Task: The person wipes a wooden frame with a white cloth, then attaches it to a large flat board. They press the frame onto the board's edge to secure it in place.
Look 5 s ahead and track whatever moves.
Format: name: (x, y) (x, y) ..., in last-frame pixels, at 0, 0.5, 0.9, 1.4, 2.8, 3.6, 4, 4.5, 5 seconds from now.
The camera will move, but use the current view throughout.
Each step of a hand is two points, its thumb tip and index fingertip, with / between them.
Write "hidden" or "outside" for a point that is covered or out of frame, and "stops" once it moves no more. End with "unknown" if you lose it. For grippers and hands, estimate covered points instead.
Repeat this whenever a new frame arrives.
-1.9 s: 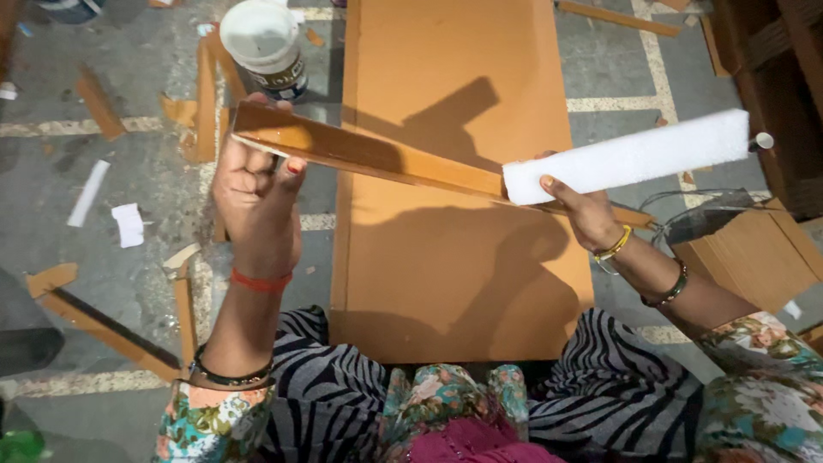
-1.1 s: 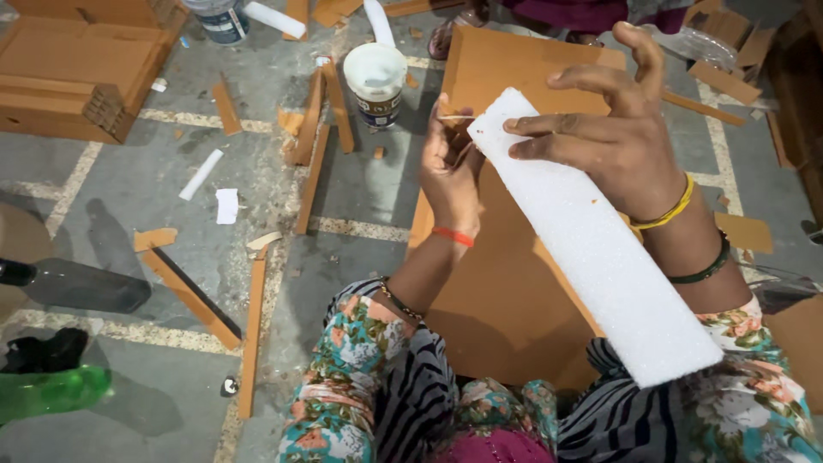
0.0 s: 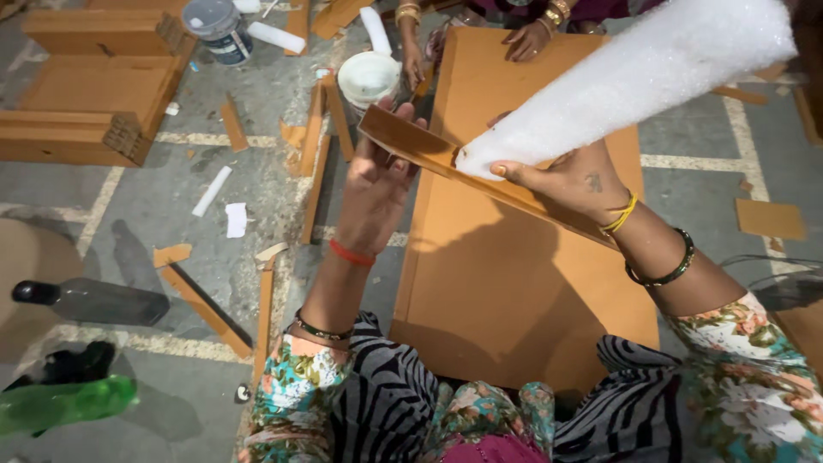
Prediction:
long brown L-shaped frame strip: (495, 188) (431, 170) (503, 192) (644, 249) (521, 220) (512, 203) (445, 206) (515, 238) (458, 210)
long white foam strip: (617, 93) (569, 150) (616, 87) (596, 171) (667, 234) (576, 113) (555, 193) (637, 195) (536, 225)
left hand: (406, 170)/(385, 102) (394, 153)/(382, 109) (394, 161)/(375, 108) (447, 176)/(419, 127) (354, 201)/(331, 162) (333, 146)/(335, 94) (299, 156)/(325, 144) (311, 163)/(314, 153) (333, 163)/(372, 157)
right hand: (500, 169)/(500, 133) (474, 192)/(462, 166) (483, 156)/(486, 109) (428, 184)/(442, 132) (582, 251)/(582, 233) (473, 186)/(469, 150) (467, 235)/(454, 213) (593, 258)/(583, 241) (447, 200)/(436, 179)

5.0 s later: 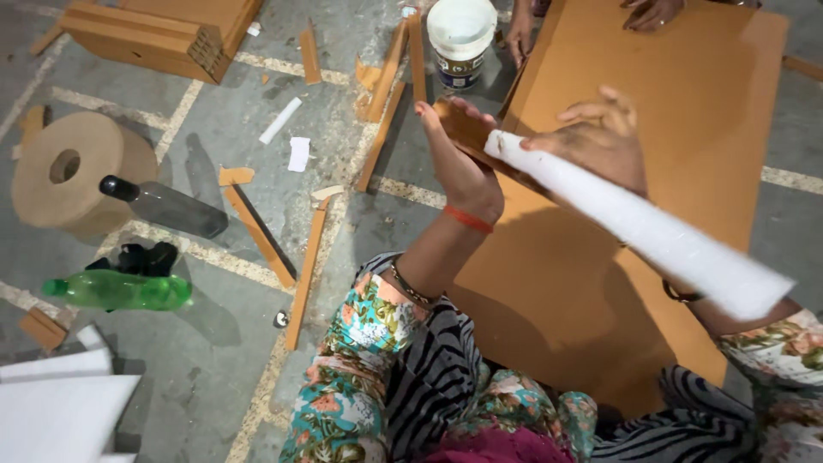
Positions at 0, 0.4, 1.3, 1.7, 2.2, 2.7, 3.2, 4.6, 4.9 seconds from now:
long brown L-shaped frame strip: (540, 184) (521, 180) (589, 214) (518, 164) (460, 150) (478, 181) (488, 170) (460, 153) (473, 170)
long white foam strip: (630, 219) (652, 214) (766, 278) (740, 229) (592, 168) (640, 232) (643, 303) (666, 165) (678, 177)
left hand: (415, 109)/(457, 109) (431, 109)/(460, 123) (438, 96)/(452, 121) (433, 90)/(444, 86) (394, 95)/(415, 109) (368, 103)/(394, 131) (399, 95)/(423, 120) (401, 122)/(446, 136) (402, 118)/(442, 142)
right hand: (530, 171)/(525, 145) (539, 191)/(541, 179) (691, 269)/(689, 251) (625, 231)/(625, 208) (518, 190)/(511, 161) (572, 236)/(563, 212) (596, 216)/(572, 194) (531, 192)/(537, 150) (559, 207)/(557, 181)

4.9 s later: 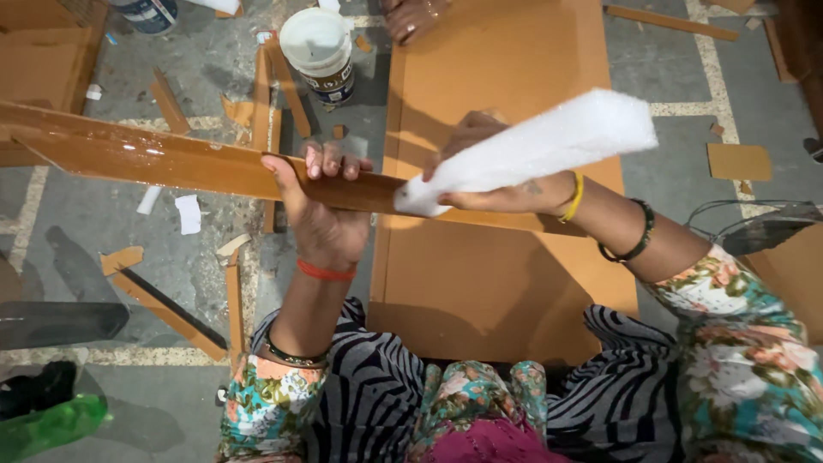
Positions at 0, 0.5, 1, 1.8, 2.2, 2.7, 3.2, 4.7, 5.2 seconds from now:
long brown L-shaped frame strip: (354, 193) (356, 206) (316, 200) (379, 245) (364, 246) (376, 233) (365, 242) (307, 223) (318, 226)
long white foam strip: (527, 152) (572, 194) (614, 171) (499, 75) outside (333, 25) hidden (524, 138) (513, 180)
left hand: (264, 163)/(315, 175) (227, 168)/(277, 191) (102, 179)/(177, 187) (234, 269)/(262, 263) (261, 262)/(285, 259) (263, 262)/(288, 261) (260, 269)/(281, 268) (76, 177)/(141, 197) (94, 186)/(149, 198)
right hand: (441, 206)/(430, 183) (524, 226)/(509, 210) (568, 208)/(565, 182) (476, 105)/(483, 102) (329, 10)/(337, 0) (337, 38)/(345, 23) unknown

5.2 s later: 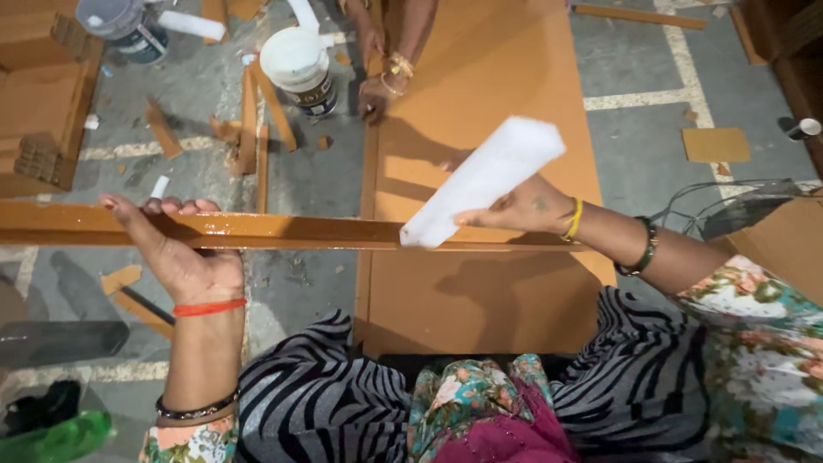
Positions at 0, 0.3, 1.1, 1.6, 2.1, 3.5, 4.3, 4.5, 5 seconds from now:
long brown L-shaped frame strip: (309, 233) (307, 234) (303, 231) (304, 230) (299, 242) (309, 245) (299, 245) (288, 245) (288, 257)
long white foam strip: (482, 180) (484, 222) (522, 228) (470, 294) (483, 254) (410, 250) (466, 144) (396, 155) (509, 196)
left hand: (103, 207)/(152, 215) (108, 209)/(156, 216) (113, 198)/(166, 217) (177, 197)/(218, 214) (116, 209)/(164, 238) (171, 214)/(211, 226) (100, 232)/(164, 231) (108, 228)/(169, 229) (102, 239)/(157, 244)
right hand: (461, 223)/(450, 181) (450, 251)/(427, 230) (499, 248)/(473, 234) (425, 255)/(383, 246) (446, 265)/(422, 248) (392, 260)/(371, 229) (416, 248)/(386, 223) (351, 259)/(328, 231) (470, 269)/(448, 254)

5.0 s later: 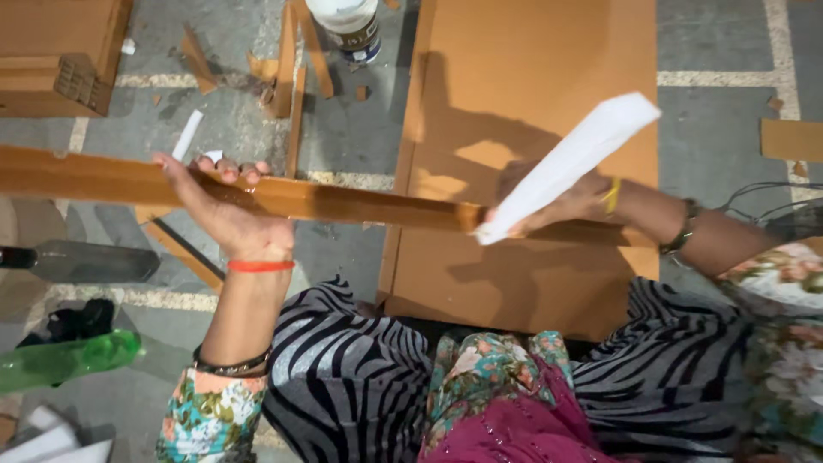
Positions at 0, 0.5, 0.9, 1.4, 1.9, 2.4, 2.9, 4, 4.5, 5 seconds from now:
long brown L-shaped frame strip: (328, 203) (322, 174) (310, 183) (337, 198) (338, 198) (341, 189) (329, 179) (299, 162) (283, 170) (268, 133)
long white foam strip: (566, 165) (496, 167) (455, 229) (519, 192) (620, 219) (681, 123) (595, 112) (583, 75) (552, 128) (509, 170)
left hand: (151, 162)/(202, 174) (181, 148)/(237, 142) (209, 144)/(257, 155) (190, 152)/(241, 174) (154, 160)/(213, 186) (112, 119)/(116, 122) (81, 95)/(69, 106) (202, 113)/(233, 105) (113, 127)/(104, 79) (64, 66)/(86, 45)
right hand: (511, 238)/(490, 219) (398, 197)/(376, 170) (405, 211)/(378, 199) (478, 230)/(455, 212) (611, 233)/(588, 211) (547, 196)/(521, 164) (530, 203)/(493, 179) (493, 148)/(477, 117) (465, 201)/(443, 167) (407, 206)/(422, 189)

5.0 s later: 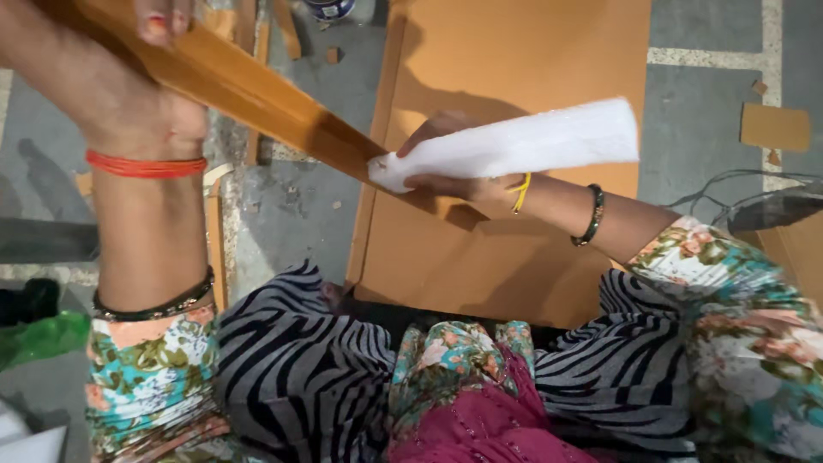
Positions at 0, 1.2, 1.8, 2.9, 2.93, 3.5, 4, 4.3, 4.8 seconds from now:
long brown L-shaped frame strip: (251, 96) (262, 101) (254, 118) (231, 163) (231, 163) (246, 142) (246, 151) (243, 158) (242, 164)
long white foam strip: (504, 147) (472, 243) (479, 231) (495, 226) (495, 227) (505, 89) (454, 141) (481, 181) (502, 209)
left hand: (15, 1)/outside (37, 5)/outside (21, 42)/(66, 30) (12, 112)/(53, 109) (12, 111)/(54, 108) outside/(67, 68) outside/(72, 100) (4, 99)/(51, 97) (8, 108)/(40, 98)
right hand: (397, 180)/(413, 163) (419, 177)/(387, 171) (442, 203)/(414, 195) (493, 212)/(480, 211) (494, 212)/(481, 211) (459, 179)/(437, 150) (402, 201)/(402, 187) (439, 210)/(436, 203) (487, 218)/(474, 215)

